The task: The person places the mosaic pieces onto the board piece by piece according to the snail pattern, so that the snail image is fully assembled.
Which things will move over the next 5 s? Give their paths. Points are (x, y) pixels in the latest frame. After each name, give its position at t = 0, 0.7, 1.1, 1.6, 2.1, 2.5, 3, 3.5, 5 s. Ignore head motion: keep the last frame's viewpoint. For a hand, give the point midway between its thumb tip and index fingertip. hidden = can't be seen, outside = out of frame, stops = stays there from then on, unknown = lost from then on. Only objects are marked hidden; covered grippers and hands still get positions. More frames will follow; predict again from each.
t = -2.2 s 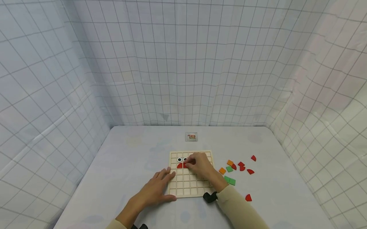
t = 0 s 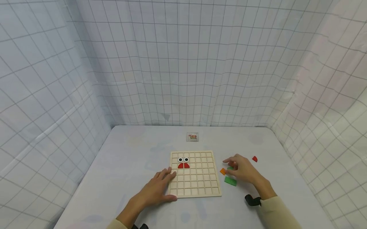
green square tile: (230, 169) (231, 170) (231, 170) (226, 167) (213, 167) (204, 169) (193, 171) (189, 172) (186, 171)
right hand: (218, 168) (223, 172) (223, 171) (218, 168) (206, 169) (197, 171) (187, 172) (184, 173) (181, 173)

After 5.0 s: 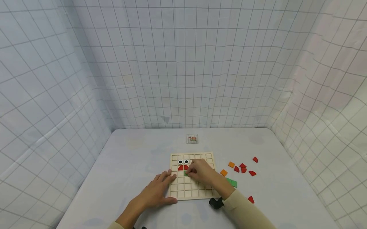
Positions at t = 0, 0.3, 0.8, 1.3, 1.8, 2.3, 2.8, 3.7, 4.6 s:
red quarter-circle tile: (237, 169) (237, 169) (237, 169) (237, 169) (237, 169) (237, 168) (237, 168) (233, 167) (219, 170)
right hand: (181, 175) (183, 175) (194, 173) (211, 169) (225, 167) (229, 169) (230, 169) (226, 168) (212, 171)

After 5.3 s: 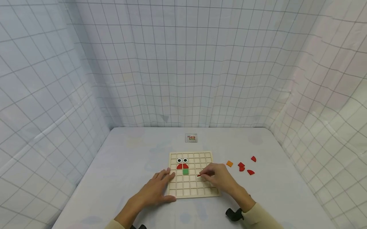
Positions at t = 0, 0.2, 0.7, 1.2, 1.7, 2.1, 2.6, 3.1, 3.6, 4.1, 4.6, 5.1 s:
red quarter-circle tile: (200, 176) (193, 177) (186, 179) stops
right hand: (194, 176) (188, 177) (180, 180) (181, 181) (180, 181) (180, 181) (181, 179) (181, 179) (188, 177) (206, 176) (220, 180) (219, 182)

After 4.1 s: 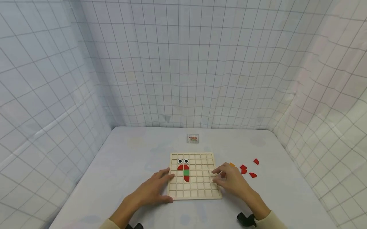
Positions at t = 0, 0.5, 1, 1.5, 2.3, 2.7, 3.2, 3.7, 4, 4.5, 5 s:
green square tile: (229, 182) (229, 182) (227, 182) (227, 181) (212, 179) (203, 180) (195, 179) stops
right hand: (207, 177) (221, 182) (221, 184) (221, 182) (207, 179) (198, 181) (190, 181) (190, 180) (188, 180) (188, 180) (191, 181)

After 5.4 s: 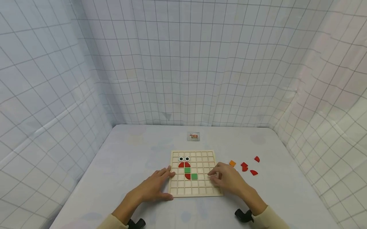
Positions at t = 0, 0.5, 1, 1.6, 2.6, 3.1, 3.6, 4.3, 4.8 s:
green square tile: (235, 181) (235, 181) (235, 181) (234, 181) (224, 179) (213, 178) (205, 178) (202, 177) (200, 177)
right hand: (204, 177) (221, 177) (228, 182) (228, 182) (218, 180) (207, 178) (199, 178) (197, 178) (194, 178)

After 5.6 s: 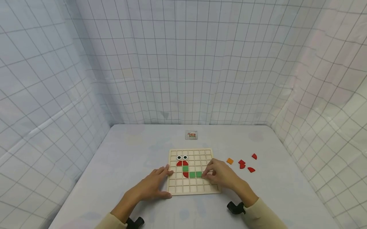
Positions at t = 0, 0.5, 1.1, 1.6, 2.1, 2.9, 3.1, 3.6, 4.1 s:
red quarter-circle tile: (249, 196) (249, 196) (249, 196) (247, 192) (245, 189) (243, 186) (241, 185) (233, 178) (223, 175)
right hand: (199, 177) (217, 175) (239, 192) (239, 192) (238, 190) (235, 189) (233, 186) (226, 179) (216, 175)

